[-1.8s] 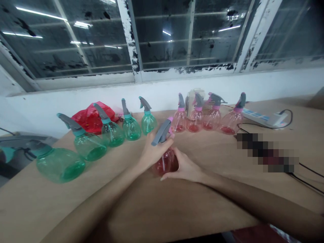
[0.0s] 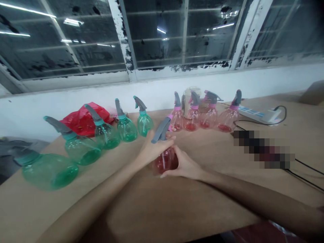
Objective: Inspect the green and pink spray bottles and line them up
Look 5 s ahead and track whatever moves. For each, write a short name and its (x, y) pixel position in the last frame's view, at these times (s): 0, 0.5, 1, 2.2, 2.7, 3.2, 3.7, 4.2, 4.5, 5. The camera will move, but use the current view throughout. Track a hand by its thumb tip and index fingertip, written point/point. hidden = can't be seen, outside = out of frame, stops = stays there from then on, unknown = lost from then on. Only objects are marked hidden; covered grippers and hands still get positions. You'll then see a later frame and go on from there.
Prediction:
pink spray bottle: (165, 151) (164, 152) (164, 152) (165, 149) (162, 142) (163, 127) (162, 123) (164, 116) (162, 113) (162, 113)
pink spray bottle: (177, 114) (177, 114) (177, 114) (177, 114) (177, 114) (175, 114) (183, 116) (196, 134) (190, 135) (174, 142)
left hand: (173, 137)/(172, 136) (172, 134)/(171, 136) (170, 136)/(170, 136) (171, 136)/(162, 123) (167, 147)/(158, 134) (170, 132)/(158, 122) (169, 126)/(158, 119) (169, 119)/(159, 111) (173, 119)/(173, 115) (181, 129)/(175, 121)
right hand: (164, 178)/(163, 147) (164, 179)/(164, 149) (163, 180)/(161, 149) (164, 174)/(165, 146) (173, 146)/(174, 124) (174, 111)/(178, 106) (181, 111)/(184, 110) (190, 130)/(195, 127) (183, 137)/(188, 129) (169, 165)/(174, 136)

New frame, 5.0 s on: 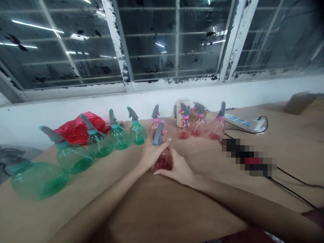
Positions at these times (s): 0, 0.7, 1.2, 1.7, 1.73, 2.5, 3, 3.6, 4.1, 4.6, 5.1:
left hand: (168, 139)/(164, 131) (161, 143)/(162, 136) (162, 143)/(162, 137) (162, 144)/(163, 137) (163, 144)/(163, 137) (169, 143)/(165, 141) (167, 141)/(167, 138) (167, 143)/(165, 138) (168, 143)/(166, 141) (168, 141)/(167, 134) (168, 142)/(168, 136)

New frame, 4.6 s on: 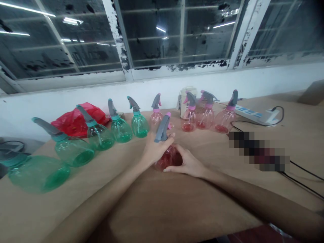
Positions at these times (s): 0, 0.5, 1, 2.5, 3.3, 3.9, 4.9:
left hand: (173, 134)/(172, 126) (174, 134)/(173, 128) (173, 137)/(172, 136) (172, 137)/(171, 137) (171, 140)/(173, 130) (173, 137)/(172, 137) (177, 136)/(168, 123)
right hand: (167, 171)/(167, 146) (167, 172)/(166, 147) (167, 174)/(168, 148) (168, 175)/(167, 148) (168, 173)/(167, 145) (168, 174)/(167, 145) (159, 168)/(166, 147)

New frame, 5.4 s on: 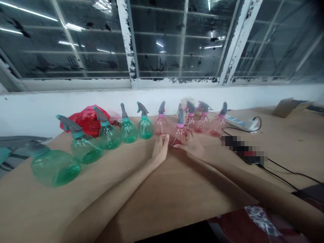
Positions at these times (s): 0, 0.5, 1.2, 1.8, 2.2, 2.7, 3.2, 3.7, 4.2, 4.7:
pink spray bottle: (180, 130) (174, 123) (175, 119) (181, 116) stops
pink spray bottle: (190, 118) (190, 118) (190, 118) (190, 120) (196, 130) (192, 146) (186, 143) (178, 143) (176, 145) (175, 145)
left hand: (166, 136)/(168, 137) (167, 137)/(169, 141) (168, 138)/(170, 142) (168, 137)/(169, 142) (171, 139)/(170, 140) (184, 149)/(183, 146) (182, 147)/(178, 138) (183, 141)/(179, 132) (178, 137)/(173, 128) (177, 139)/(175, 129)
right hand: (175, 145)/(183, 131) (174, 134)/(181, 127) (170, 132)/(182, 122) (190, 118)/(192, 119) (194, 129)/(200, 123) unknown

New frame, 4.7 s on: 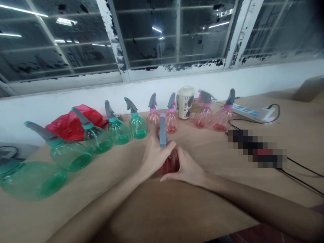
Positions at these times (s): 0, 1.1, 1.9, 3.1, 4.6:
left hand: (169, 142)/(167, 130) (182, 143)/(177, 137) (178, 141)/(175, 139) (178, 139)/(176, 137) (177, 138)/(175, 137)
right hand: (165, 182)/(168, 152) (164, 186)/(167, 149) (167, 184)/(171, 143) (167, 183)/(168, 150) (166, 185)/(167, 149)

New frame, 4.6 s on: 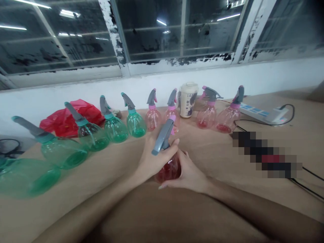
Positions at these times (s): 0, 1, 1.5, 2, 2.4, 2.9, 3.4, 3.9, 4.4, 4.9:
pink spray bottle: (168, 157) (167, 158) (167, 158) (168, 156) (168, 156) (168, 157) (169, 155) (189, 142) (194, 119) (190, 114)
left hand: (176, 140)/(173, 139) (177, 142)/(175, 137) (179, 140)/(174, 141) (178, 140)/(175, 135) (179, 141)/(176, 129) (181, 142)/(174, 133) (179, 139)/(173, 132) (174, 155)/(169, 138) (176, 161)/(176, 149) (175, 162)/(177, 152)
right hand: (161, 191)/(165, 150) (162, 190)/(166, 146) (161, 192)/(166, 147) (163, 190)/(166, 147) (163, 190)/(164, 146) (163, 190)/(165, 146) (160, 186)/(165, 146) (184, 165)/(189, 140) (190, 132)/(198, 115) (187, 127)/(196, 111)

